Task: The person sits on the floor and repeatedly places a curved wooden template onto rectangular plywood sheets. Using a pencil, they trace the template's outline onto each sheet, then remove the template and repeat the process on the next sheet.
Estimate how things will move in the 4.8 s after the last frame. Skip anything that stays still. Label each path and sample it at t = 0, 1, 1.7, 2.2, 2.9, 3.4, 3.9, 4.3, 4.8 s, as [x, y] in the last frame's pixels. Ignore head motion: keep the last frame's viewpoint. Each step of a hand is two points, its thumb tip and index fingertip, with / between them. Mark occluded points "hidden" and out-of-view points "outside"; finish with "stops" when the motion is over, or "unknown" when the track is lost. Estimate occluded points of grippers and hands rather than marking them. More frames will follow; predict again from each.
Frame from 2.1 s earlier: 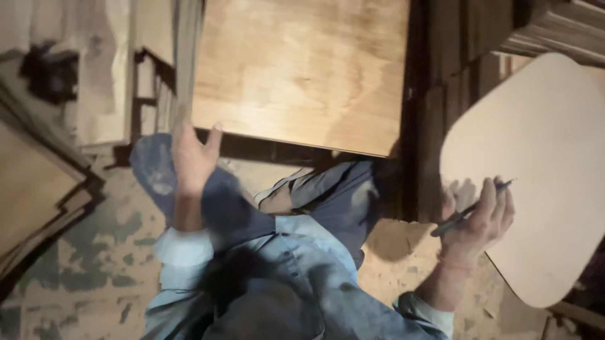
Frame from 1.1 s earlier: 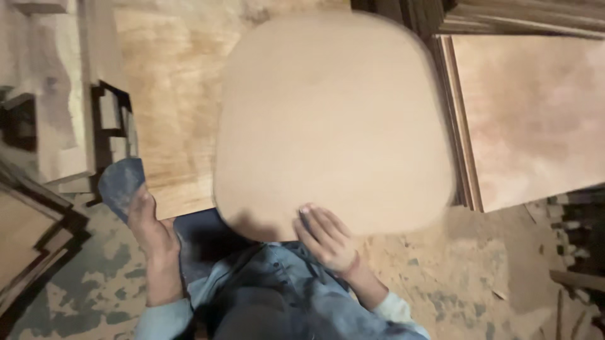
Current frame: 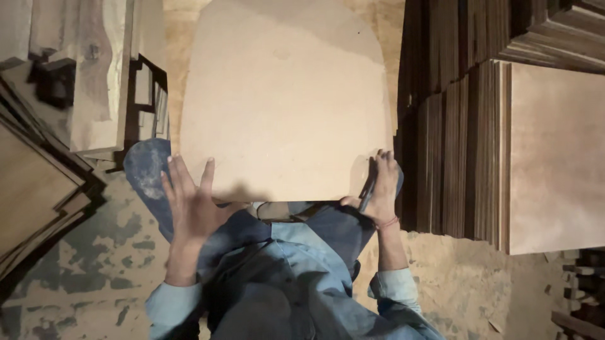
rounded wooden template: [284, 99] [294, 77] [287, 96] [282, 75] [260, 68] [260, 64] [277, 84] [272, 114] [279, 95]
black pen: [369, 186] [378, 165] [379, 184] [379, 169] [375, 173] [370, 170] [378, 177] [380, 174] [384, 173]
rectangular plywood sheet: [284, 85] [291, 73] [297, 69] [302, 65] [288, 54] [290, 53] [305, 78] hidden hidden
left hand: [245, 204]/[210, 160] [242, 179]/[213, 128] [242, 176]/[224, 130] [235, 169]/[214, 124] [224, 165]/[204, 127] [225, 164]/[206, 126] [235, 168]/[215, 129] [234, 168]/[213, 132] [233, 162]/[217, 138]
right hand: [341, 198]/[382, 155] [353, 167]/[393, 142] [351, 186]/[389, 160] [350, 181]/[391, 149] [348, 178]/[381, 152] [343, 176]/[379, 149] [347, 178]/[385, 151] [347, 181]/[387, 155] [348, 177]/[392, 152]

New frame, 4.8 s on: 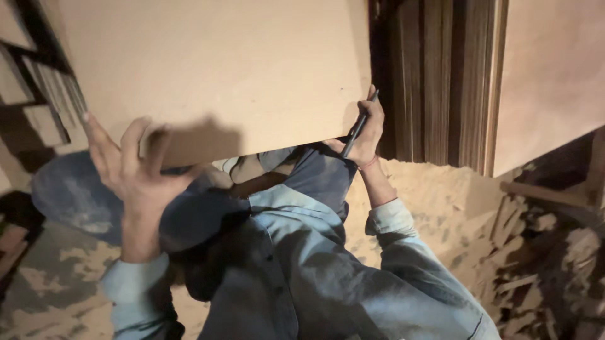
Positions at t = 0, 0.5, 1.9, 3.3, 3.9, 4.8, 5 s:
rounded wooden template: [222, 61] [218, 54] [235, 38] [209, 7] stops
black pen: [359, 126] [364, 124] [323, 169] [113, 170] outside hidden hidden
left hand: [194, 155]/[165, 136] [203, 161]/[170, 136] [293, 150]/[273, 107] [265, 121]/[244, 90] [267, 108]/[242, 76] [273, 98]/[247, 63] [277, 98]/[254, 61]
right hand: [323, 137]/[365, 100] [329, 137]/[369, 101] [306, 160]/[300, 126] [90, 176]/[82, 170] [32, 37]/[29, 33] outside outside

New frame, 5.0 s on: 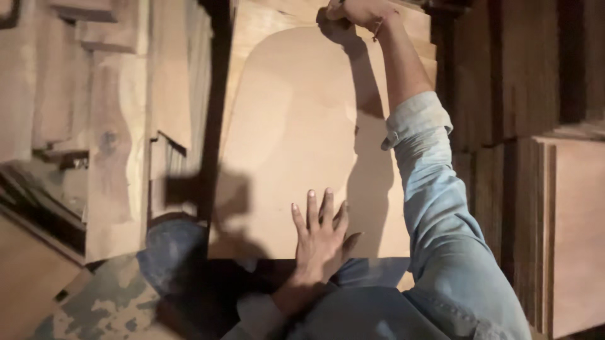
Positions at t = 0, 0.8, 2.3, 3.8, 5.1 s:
rounded wooden template: [307, 142] [307, 142] [307, 142] [344, 199] [567, 298]
black pen: hidden [462, 79] [384, 323] outside hidden
rectangular plywood sheet: [320, 130] [320, 130] [320, 130] hidden [340, 170]
left hand: [358, 234]/[345, 201] [365, 240]/[356, 210] [370, 261]/[355, 228] [253, 326]/[249, 280] [322, 255]/[319, 234]
right hand: [319, 13]/[328, 19] [439, 79]/[440, 81] [377, 310]/[384, 304] outside outside

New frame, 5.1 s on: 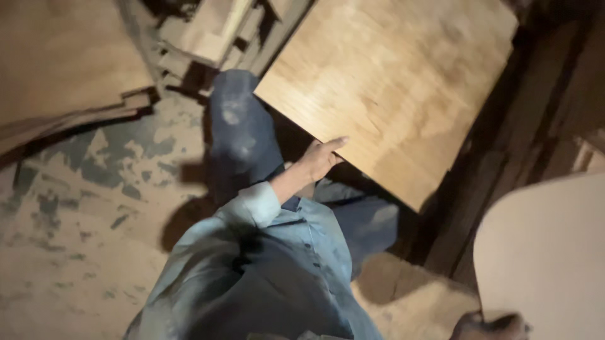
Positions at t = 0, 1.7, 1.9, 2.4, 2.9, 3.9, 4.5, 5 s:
rounded wooden template: [548, 260] [518, 223] [462, 226] [381, 105] [384, 41] [382, 91] [375, 85] [366, 77]
black pen: hidden hidden hidden [325, 183] [403, 151] [409, 203] [412, 201] [412, 190]
rectangular plywood sheet: [389, 85] [118, 60] stops
rectangular plywood sheet: hidden [388, 40] [388, 40] [388, 40] [414, 19] [379, 81] [379, 84] [382, 80]
left hand: [346, 135]/[349, 125] [235, 45]/[220, 24] [303, 66]/[291, 37] [253, 47]/[252, 39] [293, 34]/[277, 7] [296, 108]/[284, 70] [304, 153]/[306, 102] [297, 143]/[299, 97]
right hand: [504, 304]/[518, 312] [415, 275]/[427, 263] [385, 287]/[395, 273] [329, 169]/[334, 148] [394, 130]/[426, 133] [375, 202]/[437, 192] [379, 202]/[439, 185] [378, 194]/[434, 172]

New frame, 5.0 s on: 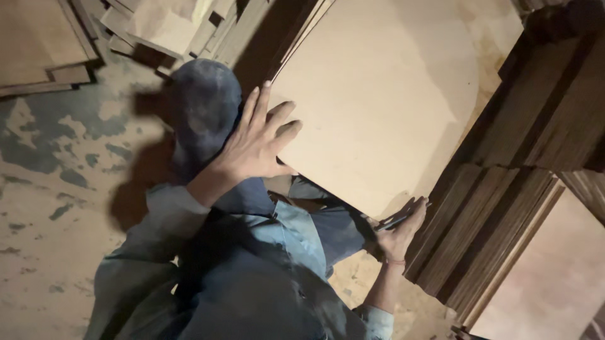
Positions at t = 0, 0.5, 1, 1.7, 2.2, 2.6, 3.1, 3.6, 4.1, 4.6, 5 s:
rounded wooden template: [373, 99] [378, 98] [371, 120] [355, 141] [379, 122] [389, 122] [362, 139] [368, 142] [385, 110] [383, 106] [380, 89]
black pen: [401, 217] [400, 215] [395, 226] [400, 230] [403, 232] [413, 234] [403, 236] [373, 230] [370, 226] [369, 227] [382, 219]
rectangular plywood sheet: [383, 90] [389, 90] [377, 117] [378, 118] [378, 118] [390, 120] [356, 137] [362, 141] [386, 107] [385, 101] [384, 83]
left hand: [291, 173]/[298, 123] [295, 167]/[299, 119] [299, 170]/[307, 128] [290, 166]/[302, 135] [304, 172]/[310, 137] [304, 174]/[310, 138] [299, 178]/[307, 140] [315, 180]/[333, 169] [312, 174]/[326, 160] [311, 179]/[322, 157] [349, 208]/[358, 179]
right hand: [366, 217]/[425, 202] [367, 216]/[422, 198] [372, 220]/[419, 204] [377, 224]/[414, 211] [383, 230]/[416, 214] [391, 234]/[422, 218] [381, 231]/[411, 218] [359, 215]/[383, 207] [359, 207]/[381, 198] [360, 207]/[382, 199] [370, 197]/[379, 181]

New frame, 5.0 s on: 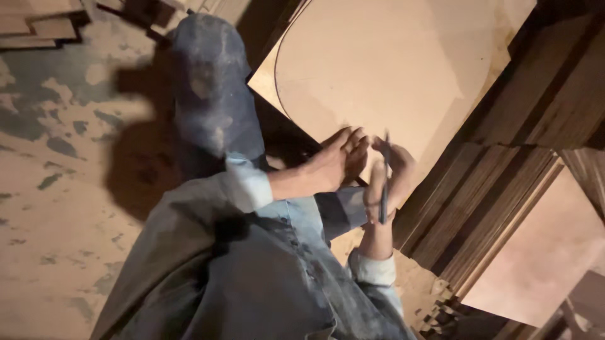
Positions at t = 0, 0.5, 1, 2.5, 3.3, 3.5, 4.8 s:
black pen: [385, 179] [287, 108] [291, 129] hidden [444, 194] [417, 218] [353, 178]
left hand: [352, 174]/[361, 146] [364, 163]/[375, 136] [366, 157]/[379, 133] [347, 157]/[360, 133] [349, 169]/[356, 145] [347, 168]/[359, 149] [265, 46]/[264, 27]
right hand: [375, 159]/[383, 144] [272, 84]/[271, 75] [278, 108]/[279, 94] outside [438, 174]/[436, 173] [414, 198]/[413, 197] [361, 169]/[382, 168]

